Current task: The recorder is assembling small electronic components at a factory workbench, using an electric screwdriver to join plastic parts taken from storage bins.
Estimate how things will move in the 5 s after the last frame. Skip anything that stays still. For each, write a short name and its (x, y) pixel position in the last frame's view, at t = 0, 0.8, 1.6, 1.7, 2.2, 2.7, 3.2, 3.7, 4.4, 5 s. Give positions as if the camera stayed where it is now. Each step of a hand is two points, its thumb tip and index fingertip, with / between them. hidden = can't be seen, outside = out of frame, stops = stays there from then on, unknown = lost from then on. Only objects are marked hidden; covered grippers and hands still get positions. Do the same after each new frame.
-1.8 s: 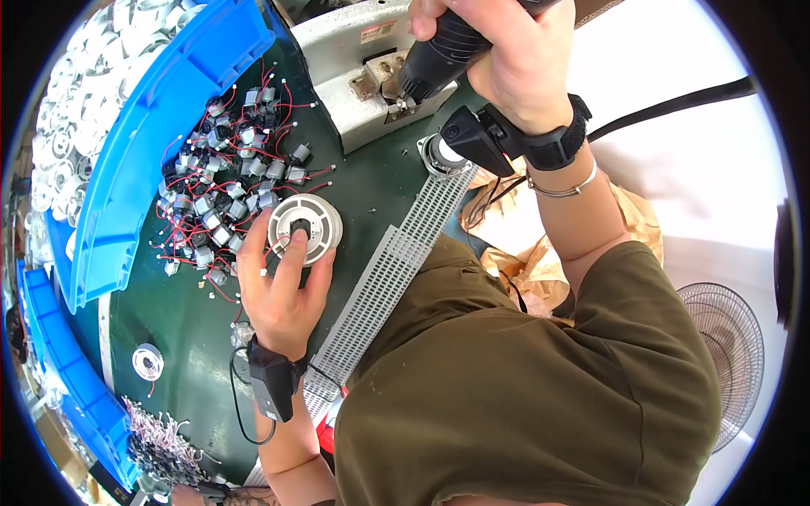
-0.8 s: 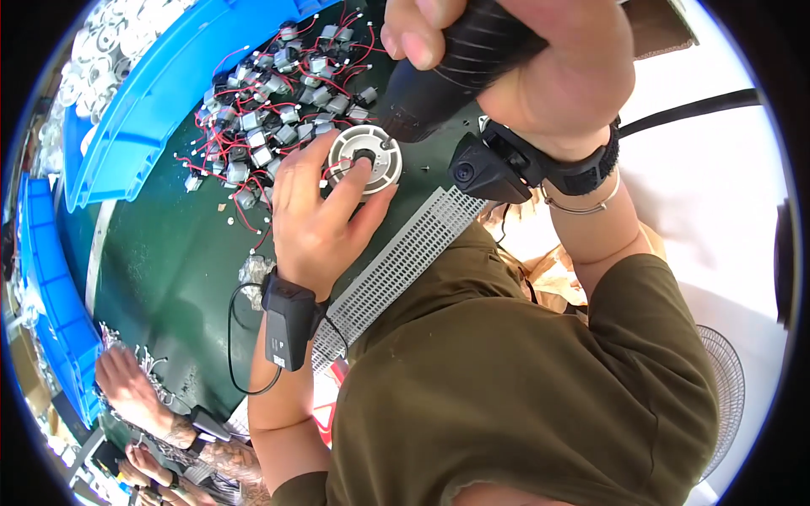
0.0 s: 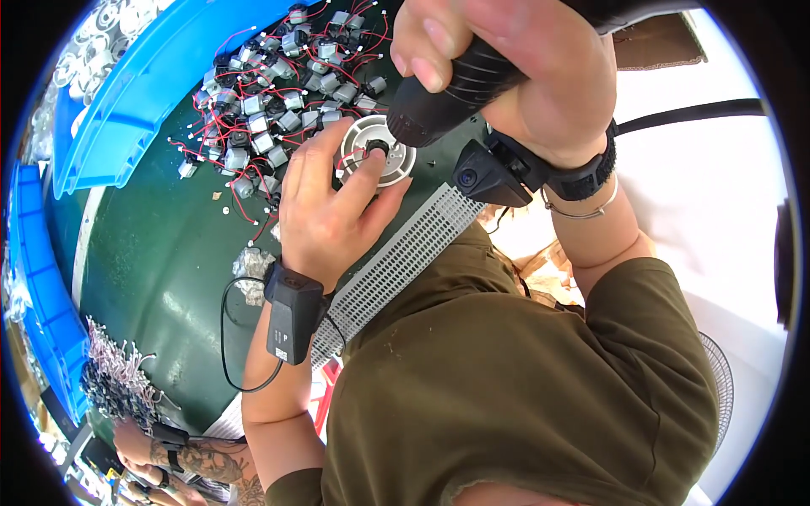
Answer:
black electric screwdriver: (487, 66) outside outside outside outside outside outside outside outside (534, 42)
round white plastic housing: (377, 151) (119, 227) (123, 248) (124, 252) (128, 266) stops
round white plastic housing: hidden hidden hidden hidden (221, 121) (380, 142) (383, 153) (369, 158) (384, 150) (382, 152)
small motor with red wires: (377, 149) (116, 233) (122, 250) (123, 253) (127, 264) stops
small motor with red wires: hidden hidden (236, 26) (287, 25) (425, 52) (425, 44) (406, 138) (374, 153) (385, 151) (388, 149)
left hand: (390, 182)/(377, 155) (135, 226)/(121, 228) (167, 8)/outside (166, 26)/(157, 10) (329, 123)/(280, 47) (391, 182)/(357, 125) (394, 181)/(365, 105) (387, 188)/(361, 102) (372, 186)/(372, 153) (365, 192)/(364, 155)
right hand: (419, 3)/outside outside (255, 83)/(231, 56) (278, 134)/(242, 101) (445, 67)/(438, 21) (415, 94)/(401, 40) (404, 158)/(377, 137) (394, 157)/(376, 145) unknown

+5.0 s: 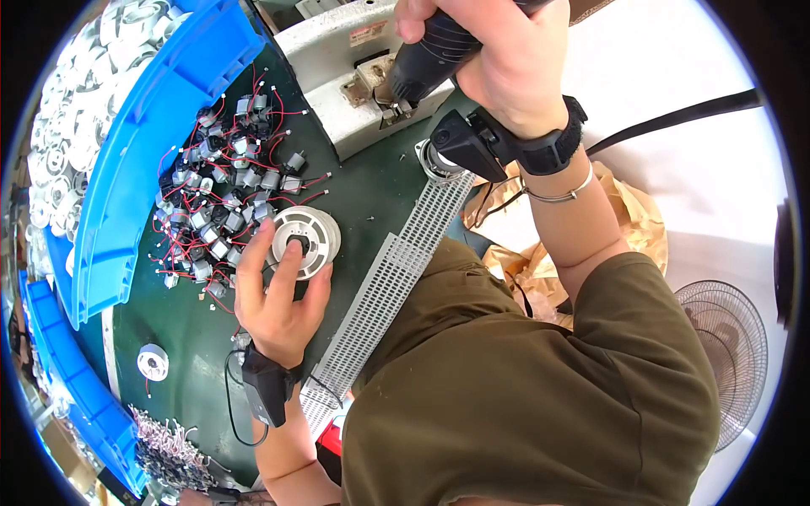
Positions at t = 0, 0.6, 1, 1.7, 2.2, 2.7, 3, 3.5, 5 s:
black electric screwdriver: (445, 42) (449, 59) (335, 94) (329, 132) (292, 37) (102, 107) stops
round white plastic housing: (302, 240) (304, 236) (305, 237) (309, 235) (208, 259) (143, 338) stops
round white plastic housing: hidden hidden hidden hidden hidden hidden hidden (50, 225) (306, 232)
small motor with red wires: (299, 244) (302, 238) (302, 237) (306, 235) (207, 261) (173, 299) (159, 317) (143, 340) (143, 340)
small motor with red wires: hidden hidden hidden hidden hidden hidden (173, 143) (223, 140) (307, 232)
left hand: (316, 264)/(296, 241) (323, 256)/(299, 237) (328, 252)/(301, 238) (333, 253)/(306, 236) (230, 266)/(187, 264) (75, 274)/(56, 271) (117, 159)/(113, 132) (58, 225)/(57, 205) (332, 290)/(288, 257)
right hand: outside outside (106, 205)/(106, 81) (151, 238)/(128, 125) unknown

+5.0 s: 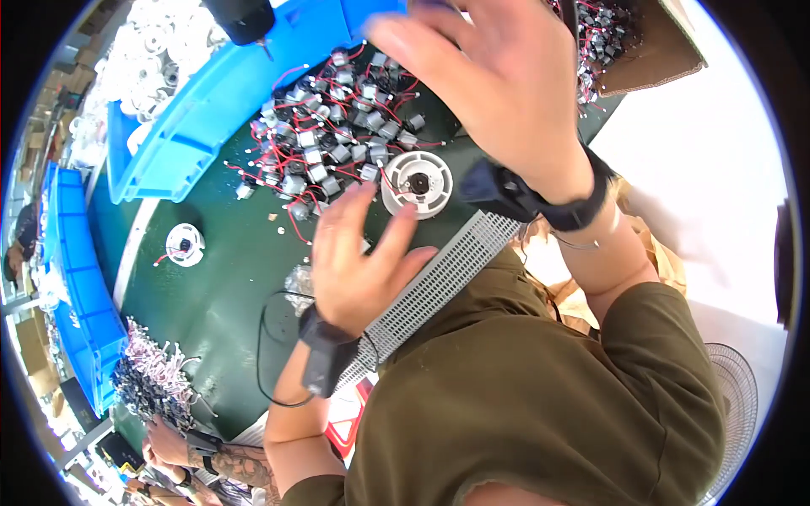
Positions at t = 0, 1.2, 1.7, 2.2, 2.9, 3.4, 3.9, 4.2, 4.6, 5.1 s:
black electric screwdriver: (240, 15) (551, 71) (596, 107) (491, 95) (539, 102) (534, 111) (511, 119) (505, 111) (509, 104) (506, 98)
small motor with red wires: (418, 183) (401, 194) (407, 189) (413, 183) stops
left hand: (419, 246)/(398, 197) (406, 225)/(407, 191) (412, 219)/(406, 189) (421, 210)/(416, 183) (422, 201)/(412, 171) (420, 195)/(406, 193) (418, 196)/(407, 193) (438, 204)/(408, 178) (428, 216)/(400, 183) (423, 218)/(410, 187)
right hand: (361, 62)/(379, 18) (585, 26)/outside (558, 163)/(510, 81) (443, 70)/outside outside (465, 83)/(450, 31) (420, 93)/(413, 48) (409, 56)/outside (435, 73)/outside (419, 108)/(423, 74)

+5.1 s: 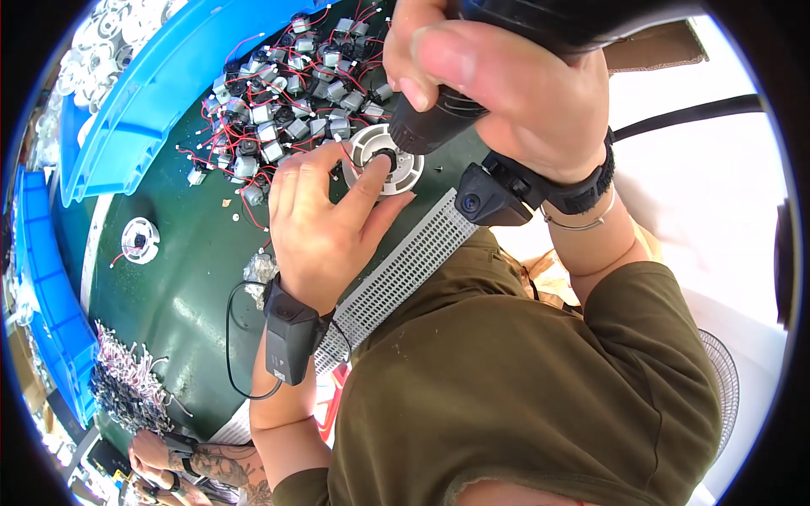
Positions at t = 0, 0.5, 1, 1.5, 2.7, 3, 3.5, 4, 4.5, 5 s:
black electric screwdriver: (487, 70) (464, 33) outside outside outside outside outside outside outside (533, 37)
round white plastic housing: (383, 161) (378, 165) (130, 227) (137, 256) stops
small motor with red wires: (383, 159) (377, 163) (129, 229) (136, 258) stops
small motor with red wires: hidden hidden hidden (326, 51) outside (422, 42) (387, 123) (380, 163) (385, 159) (364, 164)
left hand: (392, 197)/(378, 162) (391, 188)/(370, 165) (151, 231)/(126, 225) (108, 74)/(103, 63) (422, 178)/(401, 123) (408, 196)/(361, 97) (389, 189)/(362, 110) (396, 192)/(358, 94) (388, 191)/(386, 161) (367, 197)/(371, 164)
right hand: (391, 65)/(400, 23) outside (334, 83)/(315, 79) (338, 72)/(320, 48) (364, 18)/outside (442, 36)/(403, 8) (404, 146)/(379, 118) (398, 168)/(384, 148) unknown

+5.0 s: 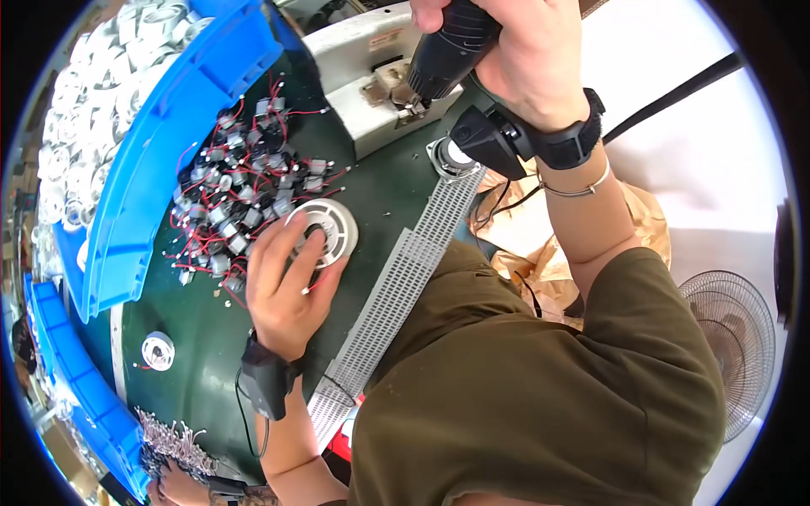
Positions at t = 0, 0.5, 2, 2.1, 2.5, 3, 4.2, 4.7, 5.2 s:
black electric screwdriver: (458, 38) (449, 52) (399, 103) (402, 101) (421, 95) (480, 9) hidden (124, 82) (124, 82)
round white plastic housing: (320, 233) (323, 238) (324, 232) (325, 232) (324, 228) (323, 230) (151, 379) stops
round white plastic housing: hidden hidden hidden hidden hidden hidden hidden (93, 175) (103, 257)
small motor with red wires: hidden hidden hidden hidden hidden hidden hidden (230, 191) (281, 181)
left hand: (329, 261)/(318, 236) (331, 266)/(319, 237) (348, 252)/(326, 232) (348, 252)/(327, 232) (350, 248)/(329, 228) (358, 241)/(334, 223) (109, 353)/(90, 374) (92, 176)/(80, 174) (114, 280)/(87, 217)
right hand: outside outside (224, 177)/(194, 69) (229, 174)/(200, 71) (199, 188)/(189, 67) (267, 187)/(269, 192) (271, 196)/(263, 181) (251, 198)/(231, 186) (301, 205)/(276, 166)

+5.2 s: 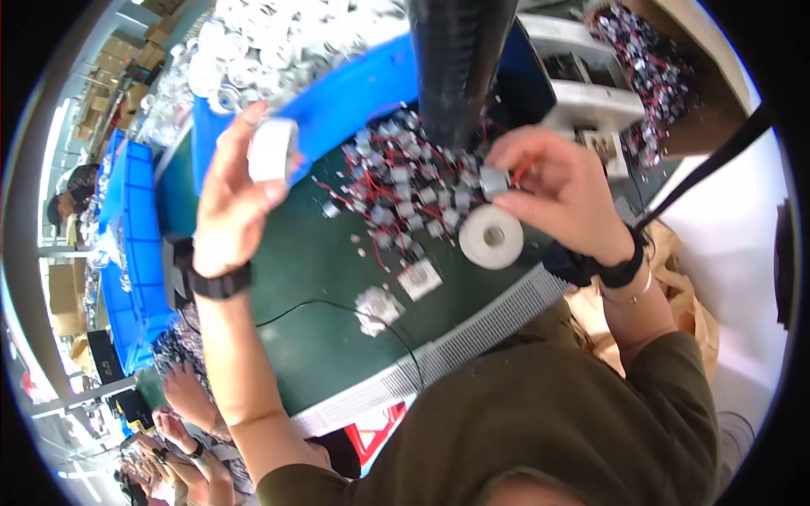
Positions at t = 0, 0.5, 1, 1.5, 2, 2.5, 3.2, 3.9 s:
black electric screwdriver: (458, 51) (458, 51) (458, 51) (458, 51) (373, 30) (640, 133) (637, 144) (665, 159)
round white plastic housing: (272, 151) (473, 229) (488, 234) (486, 233) (500, 234) (485, 233) (481, 239) (480, 238)
small motor with red wires: (495, 181) (517, 202) (510, 208) (498, 218) (488, 227) (479, 235) stops
left hand: (282, 176)/(265, 107) (484, 256)/(464, 208) (496, 256)/(478, 188) (483, 264)/(490, 184) (490, 262)/(491, 230) (482, 256)/(486, 234) (471, 261)/(485, 235) (474, 260)/(484, 235)
right hand: (501, 206)/(497, 168) (525, 219)/(519, 182) (527, 220)/(520, 198) (512, 243)/(498, 238) outside (701, 97)/(676, 23) (683, 115)/(684, 70) (679, 141)/(683, 86)

